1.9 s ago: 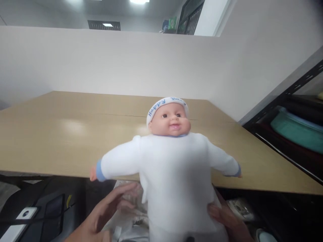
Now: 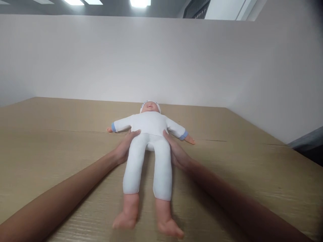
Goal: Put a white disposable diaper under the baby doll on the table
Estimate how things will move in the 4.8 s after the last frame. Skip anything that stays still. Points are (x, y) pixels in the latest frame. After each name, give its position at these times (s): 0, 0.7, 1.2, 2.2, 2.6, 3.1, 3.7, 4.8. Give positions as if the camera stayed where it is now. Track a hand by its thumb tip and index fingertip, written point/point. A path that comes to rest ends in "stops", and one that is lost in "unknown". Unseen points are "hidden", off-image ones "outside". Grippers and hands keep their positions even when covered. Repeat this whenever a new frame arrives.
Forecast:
left hand: (141, 130)/(144, 128) (139, 130)/(144, 130) (139, 132)/(141, 128) outside outside unknown
right hand: (162, 129)/(154, 128) (161, 135)/(159, 130) (162, 134)/(158, 131) outside outside unknown

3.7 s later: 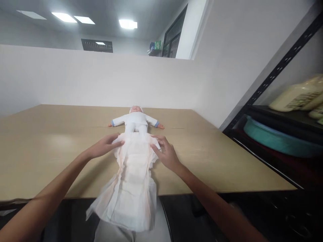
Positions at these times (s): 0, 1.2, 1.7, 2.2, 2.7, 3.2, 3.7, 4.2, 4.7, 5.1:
baby doll in white outfit: (136, 122) (136, 122) (136, 122) (136, 122) (136, 122) (136, 122) (137, 122) (137, 115) (139, 114) (145, 111)
white disposable diaper: (133, 178) (135, 160) (133, 164) (130, 176) (132, 185) (134, 190) (134, 184) (136, 166) (134, 149) (135, 140)
left hand: (125, 141)/(122, 145) (117, 141)/(112, 146) (115, 142)/(111, 147) (109, 141)/(110, 139) (129, 140)/(133, 135) (123, 152)/(149, 151) (134, 152)/(145, 151) (142, 128)/(150, 126) (141, 114)/(145, 108) (143, 114)/(146, 105)
right hand: (152, 144)/(151, 137) (163, 138)/(164, 145) (152, 147)/(152, 144) (141, 152)/(139, 144) (123, 185)/(124, 161) (129, 196)/(126, 174) (131, 194)/(130, 170) (132, 164)/(132, 151) (126, 148)/(128, 138) (129, 135)/(130, 129)

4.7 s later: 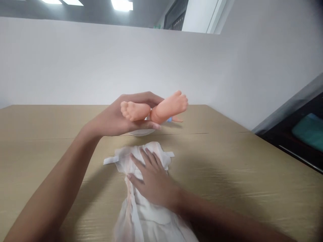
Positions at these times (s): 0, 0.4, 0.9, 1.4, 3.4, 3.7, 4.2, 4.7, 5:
baby doll in white outfit: (146, 118) (155, 114) (151, 117) (147, 118) (152, 129) (150, 129) (142, 122) (136, 121) (139, 132)
white disposable diaper: (145, 194) (143, 166) (146, 162) (148, 163) (151, 179) stops
left hand: (159, 127)/(166, 113) (164, 128)/(170, 107) (160, 127)/(168, 110) (161, 129)/(169, 112) (153, 186)/(158, 186) (135, 183)/(140, 174) (120, 118)/(126, 121) (106, 131)/(111, 132) (115, 177)/(121, 162)
right hand: (128, 176)/(131, 155) (131, 150)/(132, 139) (145, 146)/(141, 142) (158, 159)/(152, 147) (163, 160)/(165, 158) (169, 169)/(172, 148) (159, 129)/(161, 122) (148, 110)/(151, 107) (156, 150)/(158, 139)

